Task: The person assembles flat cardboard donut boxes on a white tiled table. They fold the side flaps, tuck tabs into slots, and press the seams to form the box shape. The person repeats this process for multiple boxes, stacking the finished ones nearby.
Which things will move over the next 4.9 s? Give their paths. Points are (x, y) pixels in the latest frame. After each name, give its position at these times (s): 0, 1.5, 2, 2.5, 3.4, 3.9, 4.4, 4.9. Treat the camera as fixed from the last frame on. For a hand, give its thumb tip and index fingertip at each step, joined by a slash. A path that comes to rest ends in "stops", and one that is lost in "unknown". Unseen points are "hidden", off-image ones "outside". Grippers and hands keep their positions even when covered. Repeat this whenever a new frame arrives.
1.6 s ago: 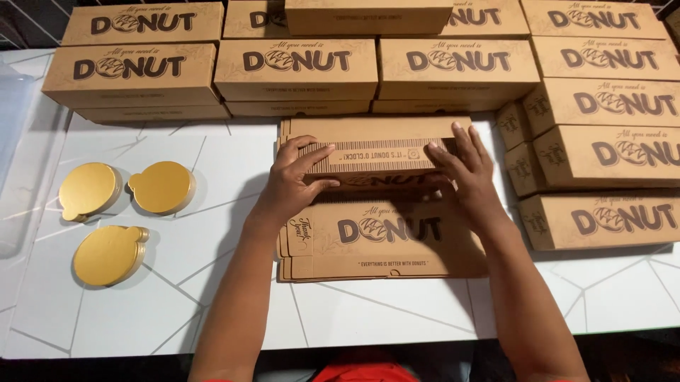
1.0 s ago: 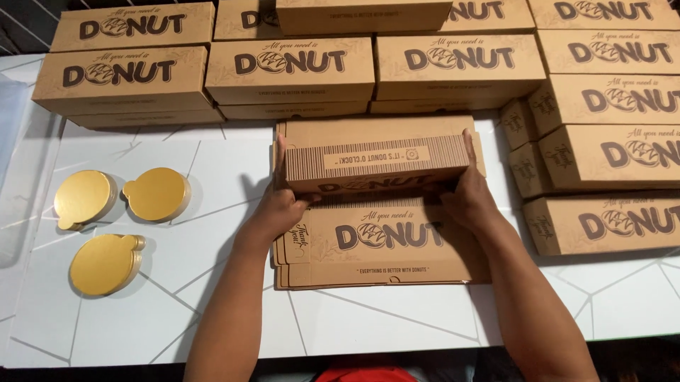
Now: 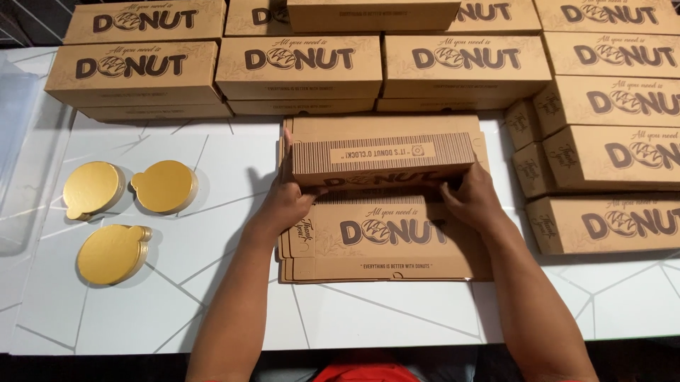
assembled brown donut box: (382, 163) (401, 151) (475, 149) (673, 215) (622, 211) stops
left hand: (323, 191)/(281, 127) (342, 181)/(337, 150) (366, 220)/(360, 164) (357, 260)/(367, 200) (360, 245)/(359, 195) (307, 173)/(288, 158) (301, 169)/(287, 149) (294, 162)/(296, 159)
right hand: (443, 184)/(455, 161) (450, 162)/(496, 141) (505, 168)/(600, 150) outside (596, 212)/(596, 212) (463, 178)/(480, 182) (469, 178)/(488, 164) (468, 177)/(490, 162)

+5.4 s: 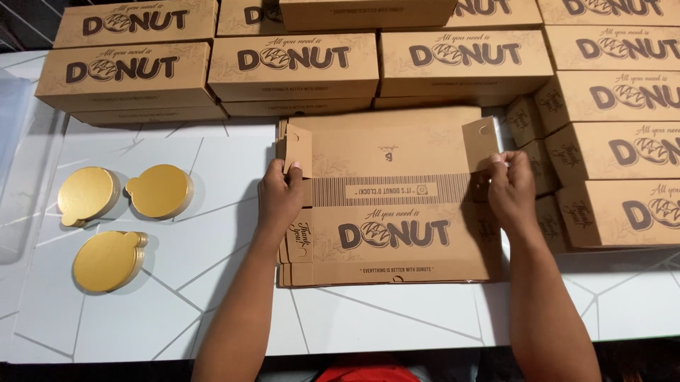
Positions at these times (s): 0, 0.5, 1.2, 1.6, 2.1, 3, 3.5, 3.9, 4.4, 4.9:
flat cardboard donut box blank: (390, 195) (388, 202) (387, 212) (388, 211) (385, 213) (388, 193) (384, 204) (387, 193) (382, 192) (379, 195)
left hand: (294, 167)/(294, 175) (287, 172)/(287, 183) (316, 190)/(306, 165) (320, 183)/(291, 155) (307, 175)/(270, 138) (237, 216)/(288, 210) (330, 309)/(331, 252) (332, 247)/(332, 245) (347, 242)/(357, 226) (349, 247)/(342, 218)
right hand: (503, 155)/(498, 159) (487, 163)/(492, 160) (476, 186)/(490, 153) (478, 181)/(503, 148) (476, 170)/(482, 160) (520, 214)/(486, 200) (431, 257)/(435, 240) (425, 258)/(418, 244) (428, 242)/(409, 226) (416, 261)/(411, 220)

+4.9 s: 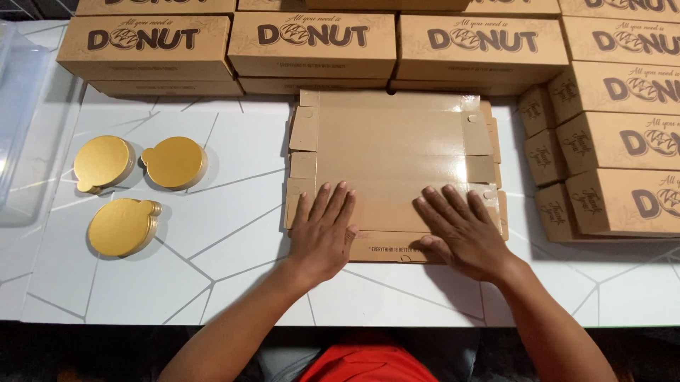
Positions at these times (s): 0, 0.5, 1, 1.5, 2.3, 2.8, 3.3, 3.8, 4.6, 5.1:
left hand: (357, 223)/(351, 196) (383, 220)/(376, 186) (381, 219)/(363, 178) (373, 228)/(357, 170) (387, 230)/(367, 168) (364, 229)/(350, 168) (374, 223)/(369, 172) (386, 223)/(375, 173) (371, 220)/(356, 166) (389, 233)/(378, 176)
right hand: (421, 241)/(418, 202) (394, 228)/(395, 192) (410, 227)/(420, 182) (422, 228)/(428, 177) (409, 235)/(414, 172) (431, 232)/(439, 173) (413, 229)/(417, 175) (399, 233)/(401, 179) (418, 230)/(424, 175) (402, 233)/(404, 180)

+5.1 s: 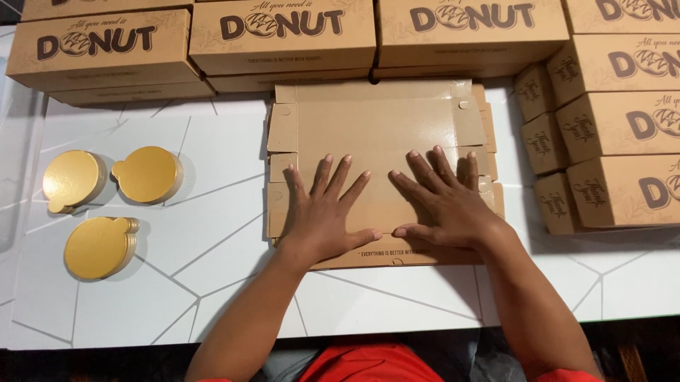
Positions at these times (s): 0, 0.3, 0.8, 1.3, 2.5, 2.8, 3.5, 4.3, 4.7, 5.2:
left hand: (380, 236)/(366, 175) (351, 220)/(332, 164) (363, 219)/(348, 169) (381, 223)/(363, 172) (350, 235)/(367, 196) (335, 223)/(361, 200) (298, 191)/(285, 171) (353, 191)/(345, 153) (360, 196)/(357, 157) (355, 197)/(340, 152)
right hand: (395, 233)/(395, 176) (427, 221)/(433, 169) (411, 226)/(415, 175) (395, 233)/(398, 174) (427, 210)/(416, 208) (412, 227)/(412, 196) (485, 198)/(482, 186) (465, 175)/(483, 131) (404, 193)/(399, 159) (416, 200)/(417, 159)

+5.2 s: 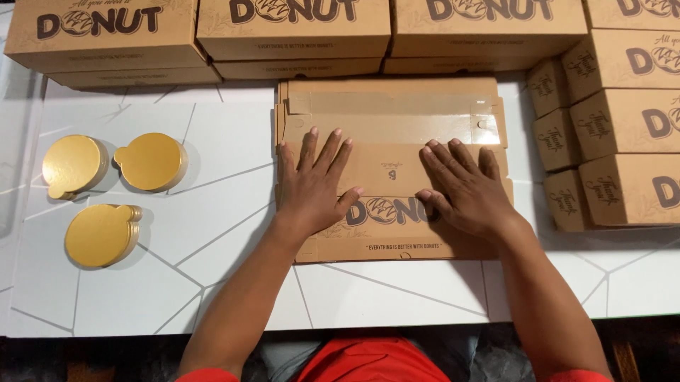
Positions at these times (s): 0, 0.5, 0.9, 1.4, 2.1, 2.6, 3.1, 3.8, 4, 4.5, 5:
flat cardboard donut box blank: (391, 145) (391, 146) (391, 145) (392, 145) (391, 145) (393, 145) (392, 144) (392, 153) (391, 156) (393, 159) (392, 167)
left hand: (361, 190)/(347, 144) (371, 191)/(362, 144) (384, 192)/(378, 146) (377, 192)/(370, 145) (383, 196)/(377, 148) (365, 195)/(357, 145) (346, 188)/(341, 142) (364, 171)/(378, 152) (360, 215)/(364, 202) (358, 123)/(355, 81) (377, 136)/(373, 108)
right hand: (423, 194)/(424, 153) (423, 194)/(427, 150) (404, 196)/(409, 142) (406, 198)/(410, 149) (401, 195)/(406, 147) (426, 196)/(432, 149) (440, 196)/(446, 148) (435, 180)/(431, 153) (445, 211)/(426, 197) (412, 238)/(409, 207) (406, 234)/(411, 203)

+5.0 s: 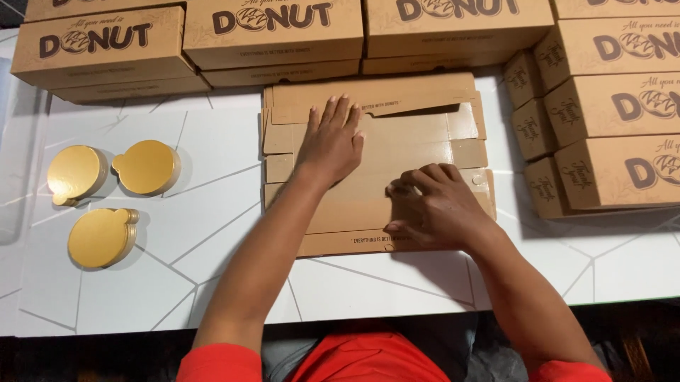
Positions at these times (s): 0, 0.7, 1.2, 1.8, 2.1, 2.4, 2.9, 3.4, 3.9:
left hand: (360, 136)/(356, 110) (355, 134)/(356, 110) (338, 131)/(338, 111) (317, 123)/(316, 107) (361, 124)/(364, 106) (303, 120)/(304, 104) (310, 121)/(307, 108) (310, 119)/(308, 102) (305, 151)/(314, 146)
right hand: (390, 228)/(394, 198) (377, 133)/(377, 108) (405, 124)/(405, 99) (432, 121)/(424, 100) (379, 126)/(370, 106) (427, 124)/(420, 106) (425, 123)/(421, 107) (420, 120)/(430, 102) (440, 144)/(432, 145)

